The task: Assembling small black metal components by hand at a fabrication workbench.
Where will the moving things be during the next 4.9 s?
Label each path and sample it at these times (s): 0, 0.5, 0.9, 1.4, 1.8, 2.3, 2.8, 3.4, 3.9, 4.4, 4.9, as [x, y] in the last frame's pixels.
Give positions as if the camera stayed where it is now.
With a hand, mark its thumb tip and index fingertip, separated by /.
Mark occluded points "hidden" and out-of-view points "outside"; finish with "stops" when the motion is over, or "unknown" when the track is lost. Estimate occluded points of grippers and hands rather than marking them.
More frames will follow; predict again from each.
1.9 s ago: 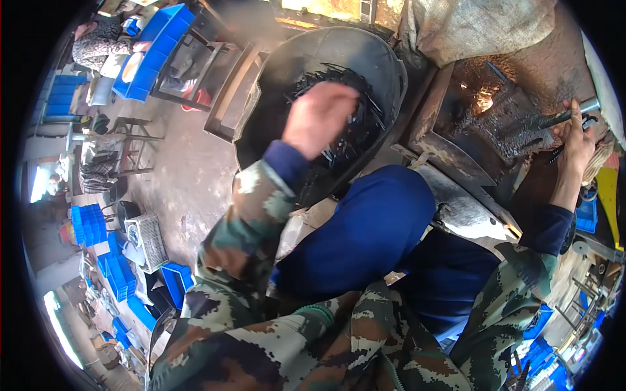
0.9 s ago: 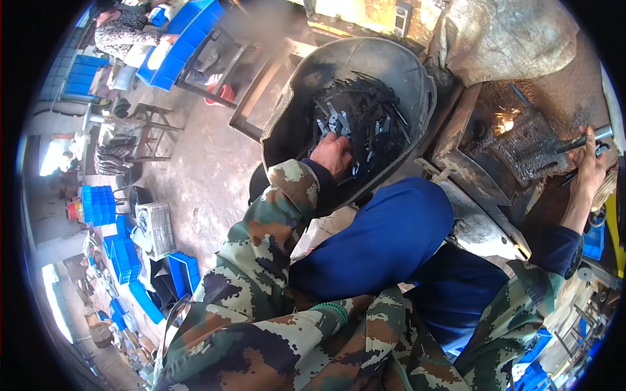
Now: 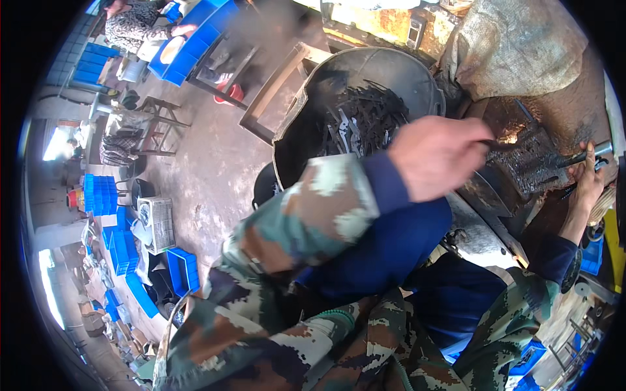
steel lever handle with clamp fixture: [577, 157] [592, 154] [586, 158] [588, 163] [586, 162] [583, 161] [575, 159] [576, 158] [575, 158] [576, 159] [580, 161]
bunch of dark metal plier halves: [594, 169] [601, 166] [602, 169] [605, 176] [606, 175] [601, 172] [590, 173] [592, 174] [591, 173] [591, 174] [592, 178]
dark metal plier half: [494, 145] [587, 165] [578, 165] [586, 172] [585, 172] [533, 120] [340, 110] [341, 111] [347, 95] [224, 140] [226, 140]
left hand: [477, 149]/[483, 143] [580, 167]/[580, 170] [566, 171]/[561, 170] [575, 178]/[569, 180] [575, 178]/[568, 178] [533, 134]/[520, 131] [342, 119]/[341, 113] [344, 120]/[339, 113] [348, 108]/[345, 107] [207, 133]/[209, 129] [227, 148]/[230, 147]
right hand: [588, 145]/[583, 144] [586, 149]/[587, 146] [593, 147]/[592, 146] [598, 156]/[594, 149] [598, 158]/[596, 147] [593, 152]/[586, 149] [588, 146]/[588, 147] [590, 146]/[590, 146] [589, 144]/[590, 144] [590, 148]/[593, 149] [590, 150]/[589, 150]

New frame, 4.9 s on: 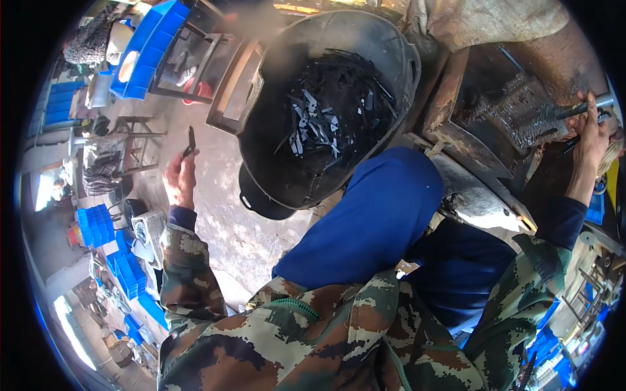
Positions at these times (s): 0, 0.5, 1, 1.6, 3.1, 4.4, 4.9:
steel lever handle with clamp fixture: [575, 109] [572, 106] [573, 107] [572, 106] [574, 105] [594, 118] [527, 222]
bunch of dark metal plier halves: [591, 127] [588, 122] [590, 123] [589, 123] [589, 121] [600, 146] [538, 230]
dark metal plier half: [512, 60] [506, 58] [509, 58] [507, 57] [507, 58] [514, 66] [518, 86]
dark metal plier half: hidden hidden hidden hidden [360, 129] [590, 115] [571, 112]
left hand: [191, 155]/[196, 153] [318, 148]/[322, 143] [301, 159]/[303, 154] [315, 169]/[316, 160] [351, 138]/[359, 139] [582, 123]/[572, 122] [563, 120]/[550, 117]
right hand: [585, 98]/[583, 97] [582, 91]/[576, 91] [584, 94]/[583, 96] [583, 93]/[579, 95] [582, 91]/[580, 99] [589, 127]/[587, 125] [512, 224]/[525, 205]

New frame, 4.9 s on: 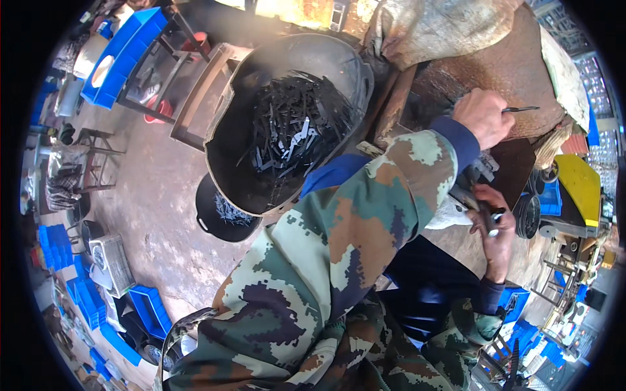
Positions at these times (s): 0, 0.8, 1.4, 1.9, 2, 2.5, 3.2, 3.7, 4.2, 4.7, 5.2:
steel lever handle with clamp fixture: [483, 210] [457, 213] [457, 213] [457, 213] [457, 213] [457, 213] [452, 215] [511, 176] [521, 111] [523, 108] [517, 109]
bunch of dark metal plier halves: [495, 215] [511, 193] [523, 184] [522, 190] [522, 190] [516, 205] [480, 227] [523, 198] [539, 123] [541, 118] [536, 116]
dark metal plier half: [468, 99] [472, 131] [504, 157] [502, 170] [502, 170] [510, 183] hidden hidden hidden hidden hidden
dark metal plier half: [515, 109] [466, 120] [497, 145] [463, 130] [462, 130] [466, 135] [451, 121] [454, 98] [456, 74] [459, 71] [461, 75]
left hand: [507, 116]/[496, 117] [458, 121]/[454, 118] [504, 150]/[498, 159] [454, 125]/[454, 124] [451, 126]/[456, 125] [460, 129]/[460, 125] [447, 110]/[436, 107] [492, 109]/[484, 99] [494, 108]/[487, 101] [498, 110]/[493, 104] [302, 65]/[299, 62]
right hand: [469, 214]/[478, 195] [506, 178]/[500, 171] [521, 163]/[520, 155] [521, 170]/[517, 164] [521, 170]/[517, 164] [535, 188]/[528, 181] [452, 229]/[456, 210] [509, 176]/[514, 166] [531, 99]/[524, 104] [532, 95]/[525, 99] [530, 96]/[524, 97]

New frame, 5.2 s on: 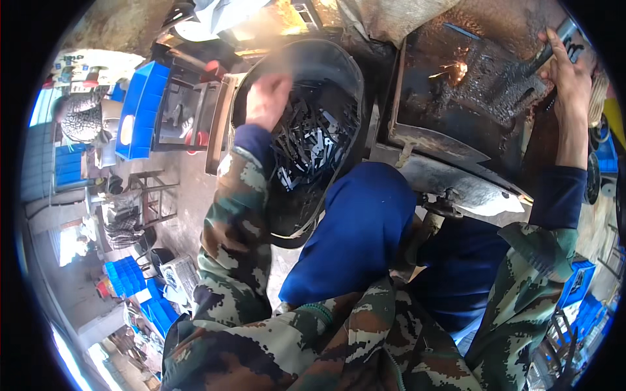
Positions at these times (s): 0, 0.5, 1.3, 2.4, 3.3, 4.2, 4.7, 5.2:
steel lever handle with clamp fixture: [541, 58] [541, 57] [540, 55] [542, 54] [542, 51] [541, 56] [552, 57] [556, 62]
bunch of dark metal plier halves: [564, 62] [565, 62] [564, 61] [564, 60] [563, 58] [568, 55] [577, 60] [583, 65]
dark metal plier half: hidden hidden hidden [312, 145] [320, 128] [567, 100] [550, 81] [555, 83]
left hand: [288, 81]/[287, 78] [291, 123]/[280, 113] [298, 120]/[287, 121] [314, 138]/[312, 144] [326, 134]/[331, 129] [559, 106]/[555, 103] [538, 92]/[536, 88] [544, 93]/[540, 95]
right hand: [549, 37]/[544, 39] [548, 36]/[541, 39] [549, 32]/[540, 34] [547, 30]/[539, 36] [544, 34]/[540, 36] [545, 35]/[540, 42] [557, 39]/[551, 42] [564, 52]/[561, 42]

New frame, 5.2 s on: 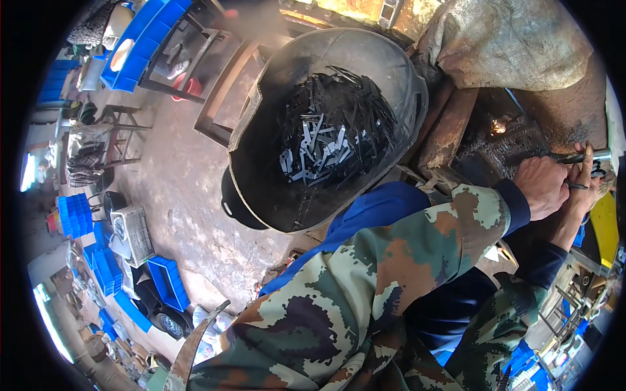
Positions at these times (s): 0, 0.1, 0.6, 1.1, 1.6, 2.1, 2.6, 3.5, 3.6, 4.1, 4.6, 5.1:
steel lever handle with clamp fixture: [573, 157] [572, 156] [572, 155] [571, 153] [579, 162] [501, 268] [492, 264] stops
bunch of dark metal plier halves: [594, 171] [593, 170] [592, 170] [592, 167] [591, 175] [504, 270] [535, 259] [551, 240] [550, 240] [551, 247] [538, 257] [526, 274]
dark metal plier half: [515, 101] [514, 100] [513, 99] [511, 97] [513, 101] [523, 145] [529, 201] [543, 219] [542, 219] [541, 225] [543, 237] hidden
dark metal plier half: [572, 185] [571, 183] [571, 182] [572, 181] [578, 178] [544, 159] [501, 152] [523, 146] [510, 144] [505, 165] stops
left hand: [561, 188]/[556, 186] [560, 186]/[555, 184] [559, 184]/[555, 181] [559, 185]/[556, 179] [569, 184]/[558, 178] [542, 171]/[530, 163] [495, 156]/[494, 148] [519, 150]/[512, 150] [504, 146]/[501, 143] [493, 155]/[501, 157] [508, 160]/[506, 154] [510, 142]/[510, 137]
right hand: [584, 156]/[585, 145] [588, 157]/[585, 143] [589, 155]/[584, 142] [585, 144]/[579, 139] [583, 154]/[578, 150] [486, 264]/[500, 247] [533, 243]/[530, 234] [555, 221]/[552, 213] [554, 222]/[550, 213] [557, 228]/[551, 221] [561, 241]/[554, 231] [527, 258]/[524, 256]

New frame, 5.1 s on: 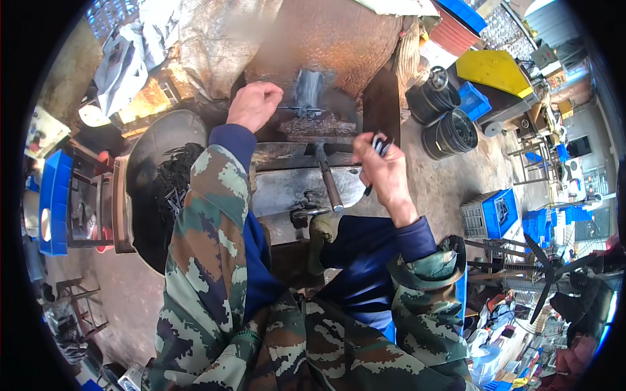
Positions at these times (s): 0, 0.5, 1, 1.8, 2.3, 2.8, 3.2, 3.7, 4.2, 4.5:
steel lever handle with clamp fixture: [328, 176] [344, 172] [343, 59] [335, 47] [329, 52] [331, 53] [325, 54] [329, 51] stops
bunch of dark metal plier halves: [378, 154] [358, 178] [369, 55] [356, 45] [351, 45] [355, 46] [347, 46] [351, 45] stops
dark metal plier half: [293, 109] [282, 91] [270, 72] [266, 69] [271, 68] stops
dark metal plier half: hidden hidden hidden hidden hidden hidden hidden [169, 199] [191, 210] [181, 209]
left hand: [275, 96]/[277, 93] [294, 81]/[293, 82] [311, 71]/[310, 66] [305, 71]/[304, 69] [178, 147]/[175, 148] [182, 171]/[176, 171] [160, 180]/[162, 182] [172, 203]/[169, 206] [198, 205]/[192, 216] [186, 206]/[186, 211]
right hand: [362, 143]/[360, 145] [341, 177]/[334, 161] [345, 47]/[347, 59] [336, 32]/[336, 39] [331, 30]/[331, 36] [334, 32]/[336, 40] [331, 30]/[331, 40] [331, 30]/[331, 34] stops

